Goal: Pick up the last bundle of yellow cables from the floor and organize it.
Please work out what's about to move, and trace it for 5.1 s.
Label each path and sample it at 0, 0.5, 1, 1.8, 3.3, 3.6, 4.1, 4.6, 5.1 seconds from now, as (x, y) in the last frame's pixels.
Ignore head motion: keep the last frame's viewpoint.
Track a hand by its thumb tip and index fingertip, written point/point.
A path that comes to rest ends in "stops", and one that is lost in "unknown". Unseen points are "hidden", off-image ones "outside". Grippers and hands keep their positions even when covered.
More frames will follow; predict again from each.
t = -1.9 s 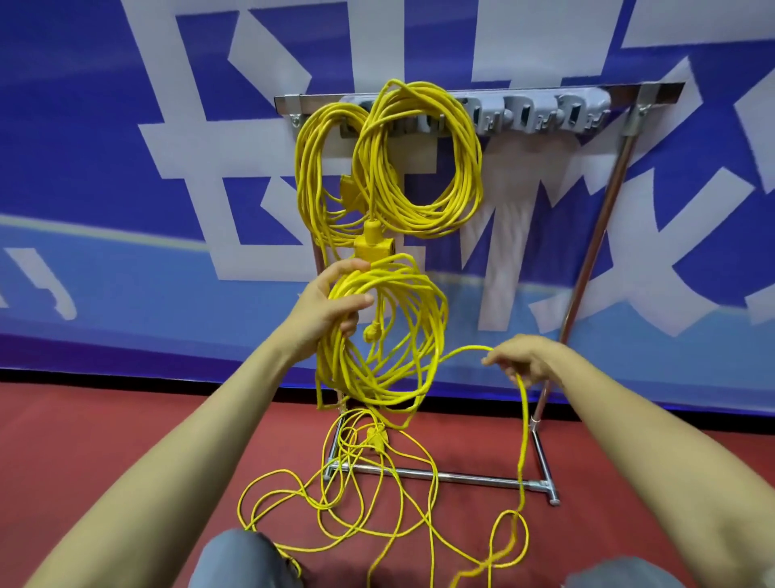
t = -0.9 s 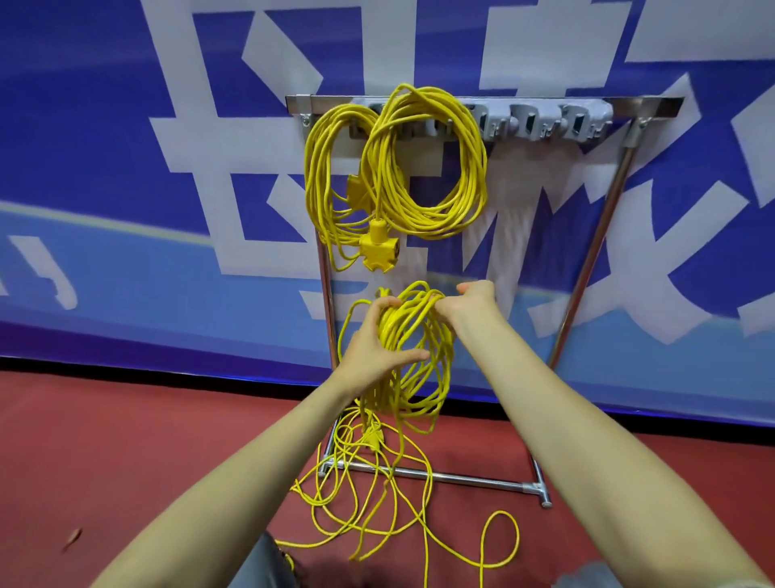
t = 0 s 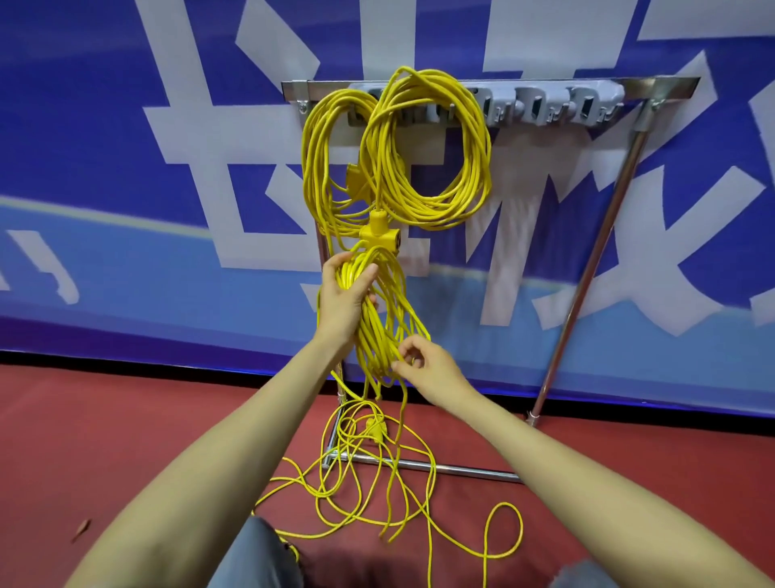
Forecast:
yellow extension cable bundle: (380, 318) (384, 307) (397, 279) (382, 310) (378, 341) (378, 318) (393, 281) (378, 284) (341, 303)
left hand: (372, 268)/(353, 259) (384, 253)/(353, 234) (371, 225)/(364, 202) (371, 272)/(367, 232) (378, 304)/(359, 278) (388, 281)/(355, 239) (401, 238)/(386, 194) (366, 239)/(354, 194) (340, 254)/(319, 231)
right hand: (392, 368)/(399, 360) (397, 380)/(408, 391) (437, 410)/(443, 412) (482, 338)/(499, 345) (409, 327)/(409, 326) (380, 398)/(389, 397) (374, 399)/(375, 397) (489, 359)/(488, 372) (495, 344)/(496, 345)

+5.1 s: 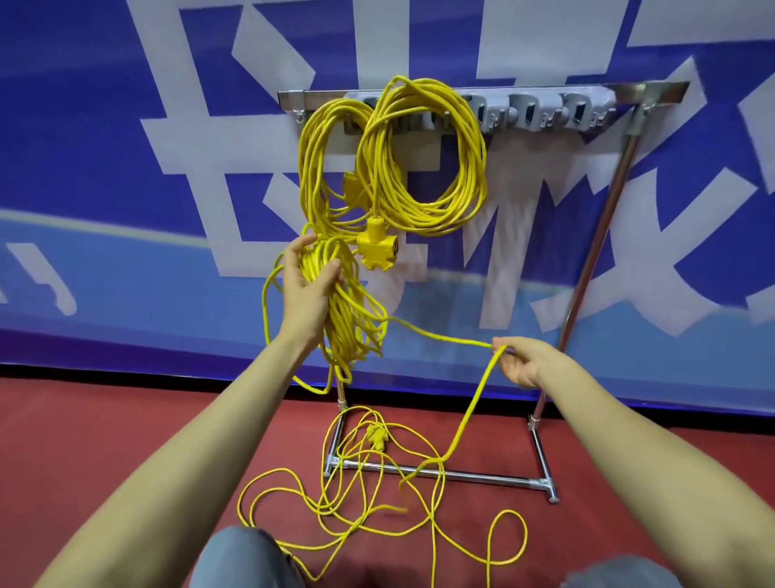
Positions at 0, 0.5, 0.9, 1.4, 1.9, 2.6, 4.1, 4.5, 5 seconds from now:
yellow extension cable bundle: (340, 310) (359, 319) (399, 352) (413, 384) (389, 381) (400, 381) (419, 383) (418, 366) (410, 378)
left hand: (338, 261)/(317, 239) (373, 294)/(363, 274) (409, 336)/(399, 313) (413, 349)/(401, 328) (398, 360)/(384, 312) (414, 359)/(404, 306) (412, 355)/(400, 302) (420, 343)/(419, 277) (421, 345)/(423, 294)
right hand: (494, 348)/(496, 349) (448, 388)/(452, 397) (464, 320)/(454, 313) (471, 311)/(465, 318) (433, 357)/(455, 352) (420, 355)/(419, 269) (429, 342)/(401, 287) (427, 324)/(411, 256) (416, 338)/(414, 276)

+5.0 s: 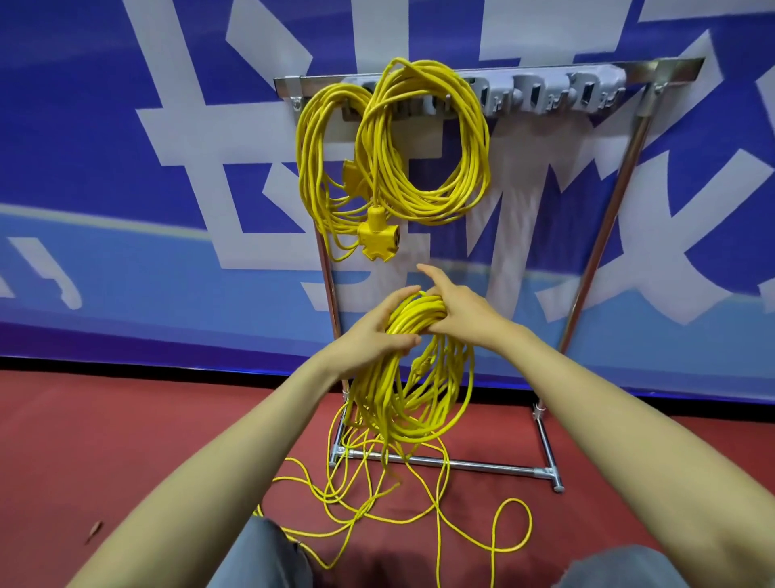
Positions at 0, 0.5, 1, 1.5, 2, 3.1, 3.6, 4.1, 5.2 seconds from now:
yellow extension cable bundle: (412, 370) (397, 329) (414, 278) (386, 304) (386, 332) (405, 379) (403, 361) (400, 305) (399, 312)
left hand: (423, 336)/(425, 285) (396, 302)/(380, 263) (373, 245)/(357, 212) (341, 282)/(334, 242) (367, 317)/(357, 272) (402, 353)/(391, 305) (396, 332)/(371, 290) (398, 266)/(358, 232) (378, 279)/(376, 222)
right hand: (418, 329)/(416, 266) (418, 369)/(433, 364) (410, 421)/(411, 423) (475, 347)/(475, 365) (465, 325)/(459, 325) (465, 297)/(458, 316) (444, 328)/(442, 330) (381, 381)/(390, 381) (504, 343)/(516, 372)

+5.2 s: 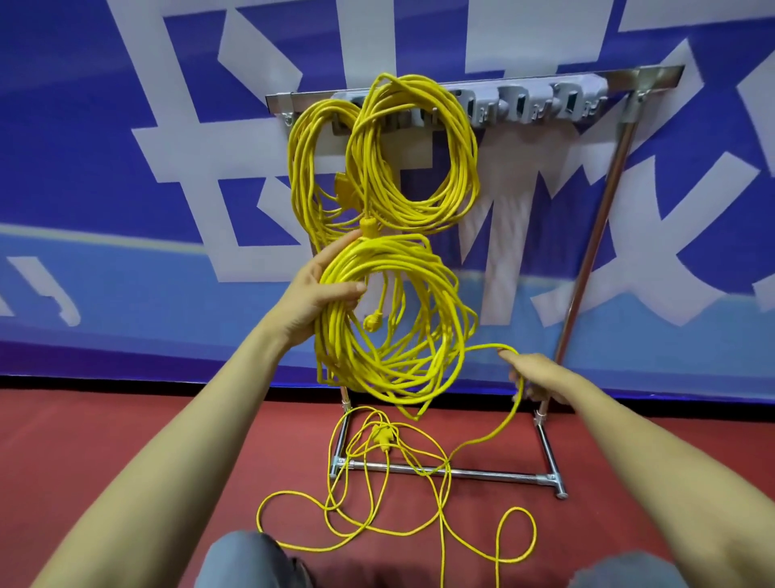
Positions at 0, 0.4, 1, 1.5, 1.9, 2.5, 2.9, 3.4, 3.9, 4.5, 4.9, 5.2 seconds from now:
yellow extension cable bundle: (392, 321) (394, 334) (384, 344) (402, 373) (394, 378) (379, 312) (384, 266) (382, 280) (373, 331) (400, 349) (402, 356) (394, 370)
left hand: (369, 290)/(365, 234) (383, 306)/(369, 256) (391, 316)/(371, 269) (387, 325)/(377, 292) (406, 354)/(394, 300) (375, 278)/(338, 247) (353, 229)/(322, 196) (333, 239)/(326, 194) (360, 309)/(356, 252) (399, 327)/(371, 275) (407, 345)/(380, 284) (400, 347)/(382, 291)
right hand: (499, 349)/(511, 379) (465, 315)/(463, 325) (399, 302)/(396, 299) (401, 304)/(392, 303) (411, 311)/(401, 304) (387, 385)/(407, 367) (393, 378)/(402, 368) (449, 386)/(466, 410) (454, 336)/(457, 339) (423, 295)/(424, 283) (423, 294)/(422, 287) (428, 322)/(421, 311)

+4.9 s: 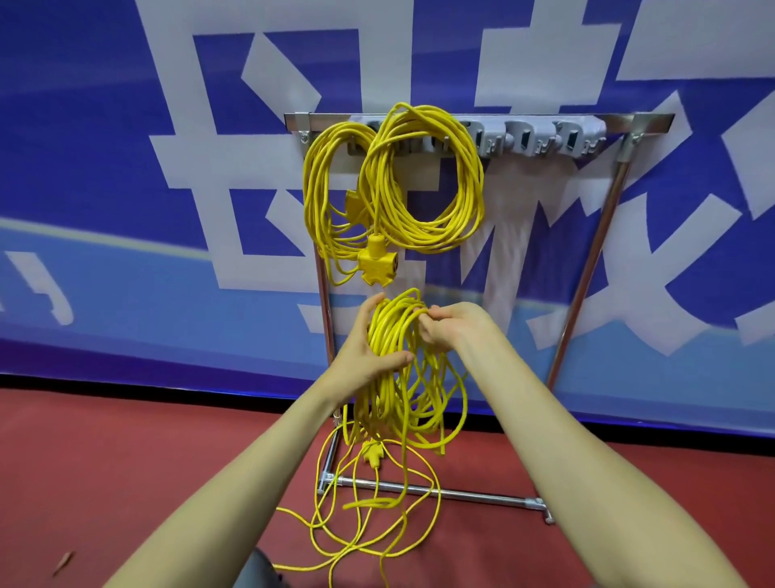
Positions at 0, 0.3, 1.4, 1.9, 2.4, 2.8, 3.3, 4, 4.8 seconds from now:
yellow extension cable bundle: (406, 370) (398, 383) (388, 361) (399, 306) (391, 301) (379, 321) (394, 347) (401, 385) (390, 301)
left hand: (413, 359)/(388, 299) (406, 360)/(390, 305) (381, 328)/(368, 296) (378, 272)/(352, 239) (358, 259)/(359, 214) (367, 302)/(364, 254) (377, 327)/(362, 285) (395, 350)/(377, 310) (383, 258)/(346, 235)
right hand: (429, 310)/(427, 304) (433, 338)/(425, 327) (398, 391)/(407, 408) (383, 424)/(389, 428) (462, 387)/(458, 397) (474, 348)/(451, 342) (436, 292)/(425, 297) (427, 297)/(433, 308) (386, 412)/(404, 391)

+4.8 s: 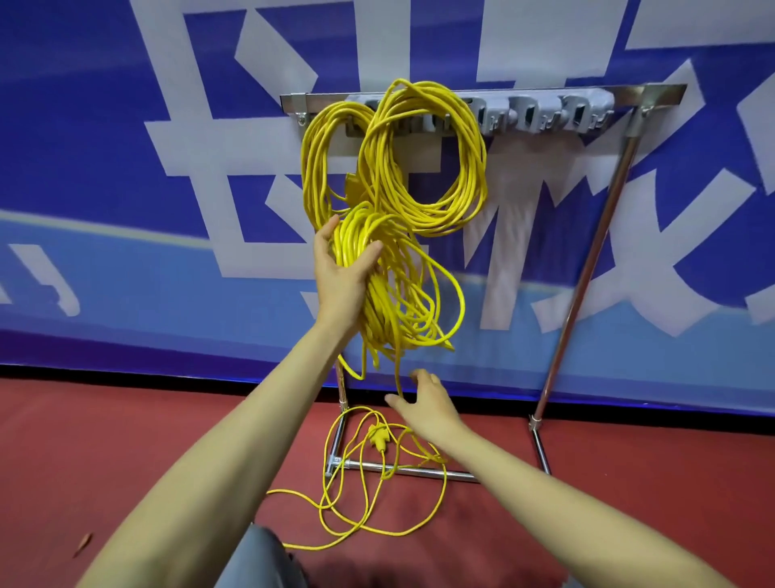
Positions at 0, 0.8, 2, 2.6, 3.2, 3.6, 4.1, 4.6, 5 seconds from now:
yellow extension cable bundle: (391, 285) (371, 297) (409, 364) (406, 367) (407, 371) (411, 364) (386, 310) (401, 261) (395, 247)
left hand: (384, 241)/(346, 219) (359, 265)/(333, 230) (404, 338)/(386, 291) (399, 328)/(381, 283) (410, 347)/(398, 288) (405, 335)/(389, 288) (392, 281)/(344, 248) (368, 229)/(333, 195) (354, 213)/(322, 175)
right hand: (390, 396)/(408, 375) (491, 314)/(460, 328) (445, 282)/(434, 284) (423, 315)/(435, 273) (411, 294)/(413, 291) (417, 298)/(414, 279) (386, 397)/(406, 395) (378, 418)/(380, 378) (438, 421)/(447, 424)

